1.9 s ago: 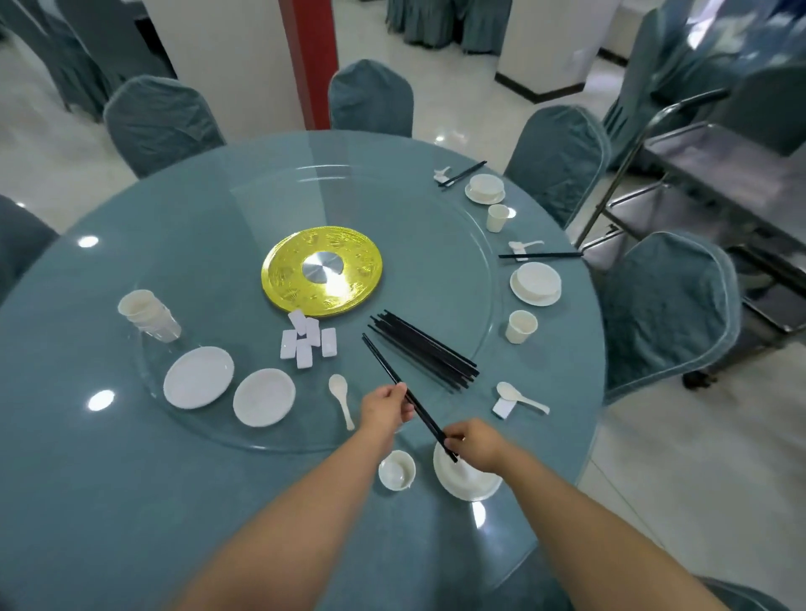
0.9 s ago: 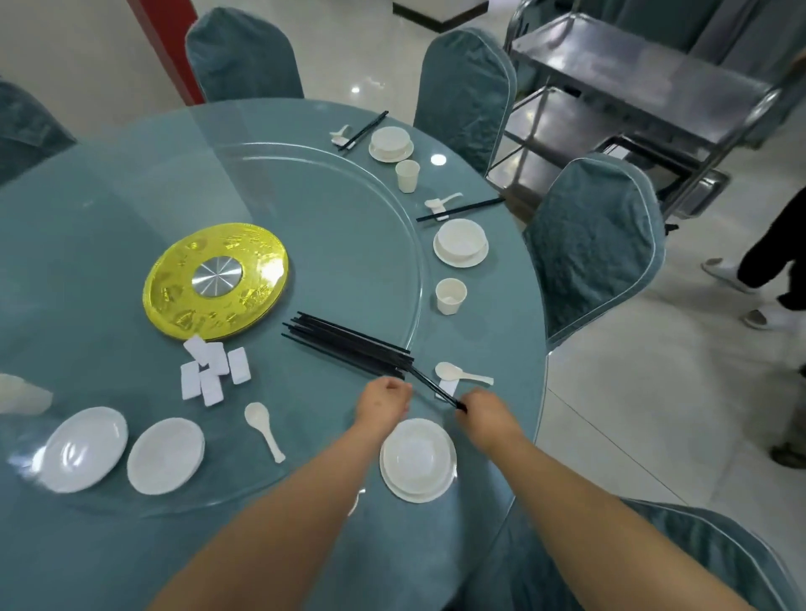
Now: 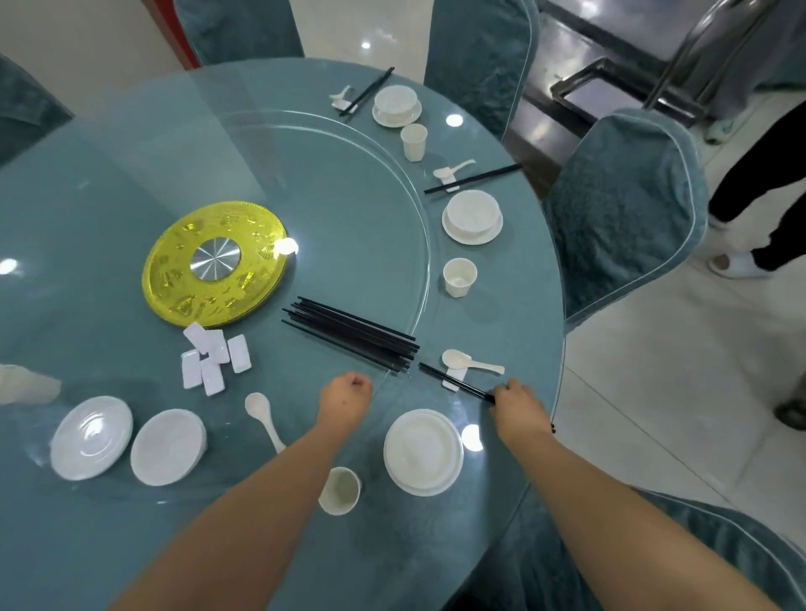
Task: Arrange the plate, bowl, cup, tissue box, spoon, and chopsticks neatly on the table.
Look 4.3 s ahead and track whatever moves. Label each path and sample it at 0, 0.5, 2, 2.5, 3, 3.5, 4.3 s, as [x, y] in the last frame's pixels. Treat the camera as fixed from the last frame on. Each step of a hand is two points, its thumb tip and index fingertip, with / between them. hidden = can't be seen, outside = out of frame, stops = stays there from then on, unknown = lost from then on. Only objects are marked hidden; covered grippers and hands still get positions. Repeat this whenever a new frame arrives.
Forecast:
left hand: [359, 387]/[371, 394] [320, 446]/[325, 450] outside outside outside outside outside
right hand: [503, 405]/[497, 396] [456, 421]/[456, 422] outside outside outside outside outside

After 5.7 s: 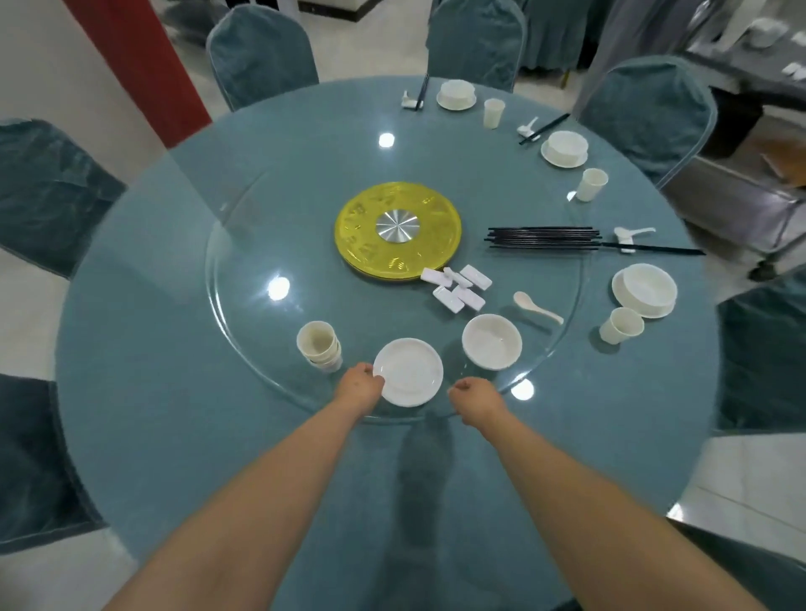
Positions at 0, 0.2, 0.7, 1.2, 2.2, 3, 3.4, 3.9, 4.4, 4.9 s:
small white plate: [408, 372] [408, 371] [408, 368] [421, 372] [571, 449] [565, 443] stops
left hand: [374, 380]/[371, 378] [380, 376]/[381, 374] [379, 373]/[382, 371] [384, 371]/[383, 365] [529, 431]/[533, 429] [498, 381]/[494, 392] [456, 347]/[455, 345] [466, 343]/[469, 338] [465, 341]/[470, 348] [467, 340]/[471, 341]
right hand: [454, 392]/[455, 401] [439, 386]/[452, 377] [434, 377]/[434, 375] [458, 373]/[456, 369] [604, 474]/[594, 469] [592, 425]/[584, 426] [532, 362]/[528, 361] [525, 354]/[514, 354] [529, 353]/[527, 361] [529, 350]/[524, 358]

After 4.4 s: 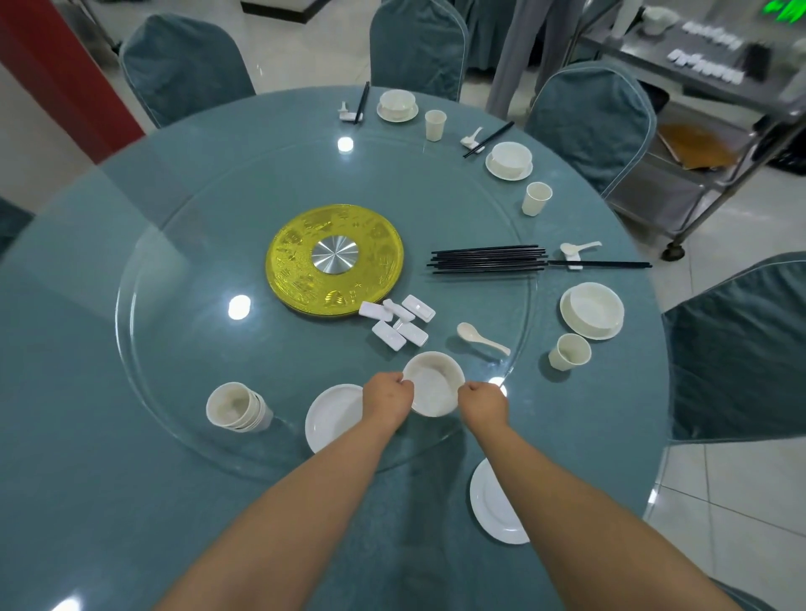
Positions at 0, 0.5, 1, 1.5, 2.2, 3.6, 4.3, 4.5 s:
white bowl: [433, 384] [433, 386] [434, 383] [477, 408] [516, 492] stops
white paper cup: [230, 406] [230, 406] [230, 406] [230, 406] [230, 406] [245, 398] stops
left hand: [401, 388]/[407, 395] [403, 388]/[407, 389] [400, 381]/[405, 375] [440, 407]/[440, 406] [477, 478]/[481, 481] [250, 396]/[247, 382] [241, 415]/[227, 378] [237, 419]/[224, 384]
right hand: [471, 396]/[467, 407] [470, 392]/[465, 403] [474, 389]/[469, 397] [515, 415]/[508, 419] [555, 507]/[541, 504] [347, 409]/[338, 420] [335, 414]/[329, 425] [335, 413]/[329, 426]

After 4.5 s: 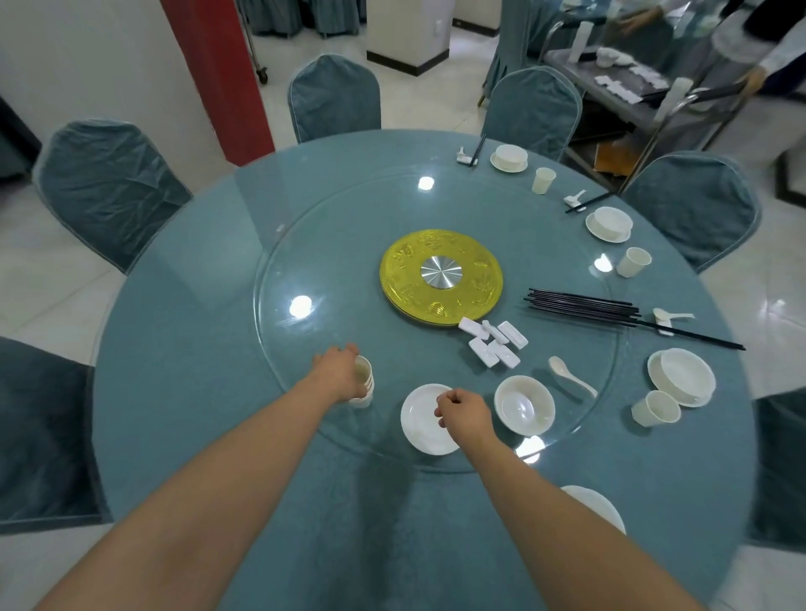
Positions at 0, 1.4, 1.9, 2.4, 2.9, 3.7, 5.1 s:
white paper cup: [360, 374] [509, 466] [526, 519] [506, 515] [498, 515] stops
left hand: [363, 386]/[354, 355] [532, 490]/[515, 466] [519, 521]/[522, 511] [496, 514]/[499, 502] [482, 480]/[482, 473] [471, 359]/[474, 354] [500, 369]/[483, 360]
right hand: [449, 402]/[440, 412] [530, 482]/[515, 480] [549, 528]/[545, 530] [532, 532]/[515, 531] [536, 489]/[547, 494] [531, 372]/[521, 380] [537, 368]/[531, 375]

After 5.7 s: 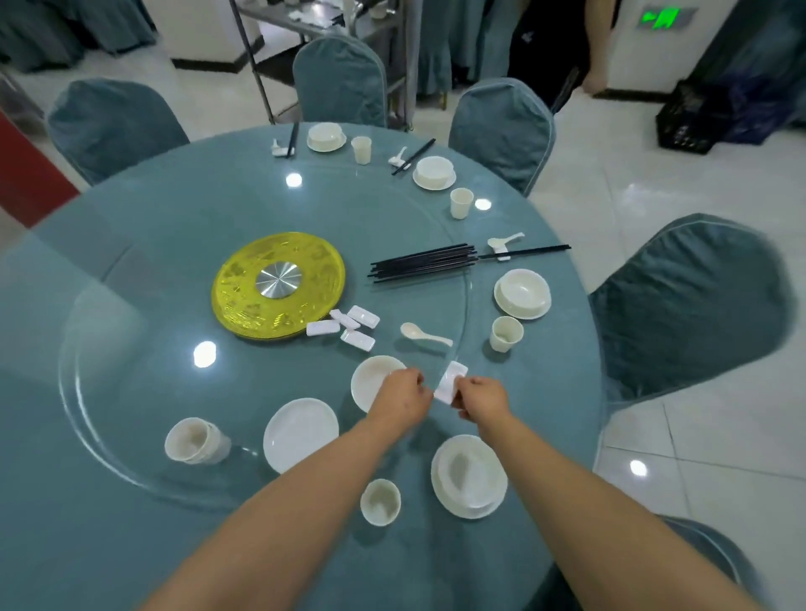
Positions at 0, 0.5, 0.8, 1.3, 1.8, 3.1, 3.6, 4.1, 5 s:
small white rectangular tissue box: [451, 383] [505, 402] [498, 401] [490, 406] stops
white soup spoon: [423, 335] [423, 335] [423, 335] [423, 335] [423, 335] [313, 428] [287, 434] [266, 442] [309, 411]
left hand: [421, 388]/[421, 388] [449, 392]/[445, 392] [440, 387]/[435, 384] [435, 397]/[432, 390] [405, 434]/[400, 423] [312, 444]/[306, 452] [289, 453]/[284, 463] [267, 464]/[258, 474] [312, 428]/[313, 439]
right hand: [459, 387]/[452, 393] [514, 403]/[511, 418] [507, 401]/[506, 414] [497, 403]/[497, 420] [460, 396]/[465, 413] [366, 430]/[375, 445] [374, 430]/[382, 448] [355, 430]/[367, 451] [315, 424]/[315, 440]

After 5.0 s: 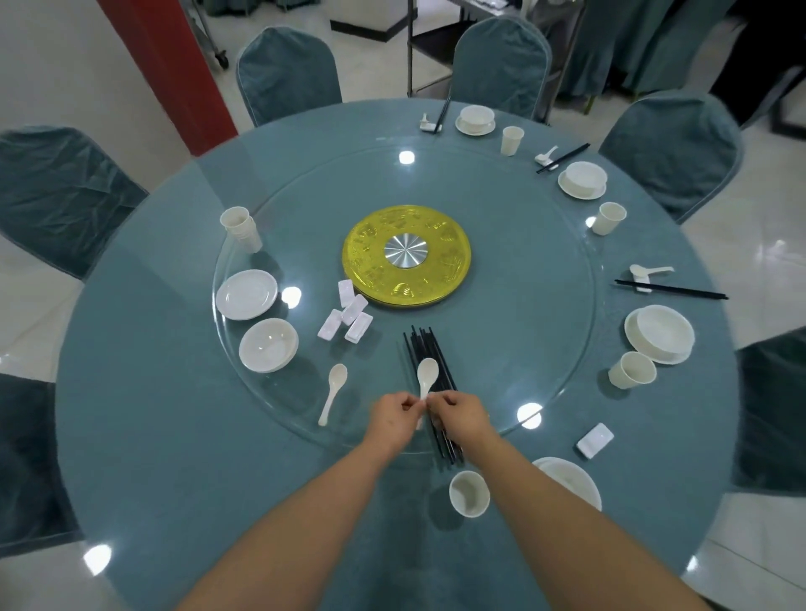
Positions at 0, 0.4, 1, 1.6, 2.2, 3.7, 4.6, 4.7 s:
white soup spoon: [426, 384] [508, 388] [611, 440] stops
pair of black chopsticks: hidden hidden [393, 384] [390, 384] [387, 417] [485, 403] [622, 485] [620, 488]
left hand: [425, 401]/[423, 412] [454, 392]/[455, 397] [396, 399]/[387, 400] [397, 397]/[389, 400] [387, 415]/[385, 422] [493, 407]/[486, 409] [499, 406]/[497, 414] [500, 405]/[496, 415]
right hand: [431, 399]/[428, 414] [514, 407]/[505, 412] [625, 454]/[620, 459] [631, 446]/[624, 451] [574, 413]/[570, 435] [481, 417]/[478, 426] [631, 501]/[635, 509] [628, 503]/[634, 512]

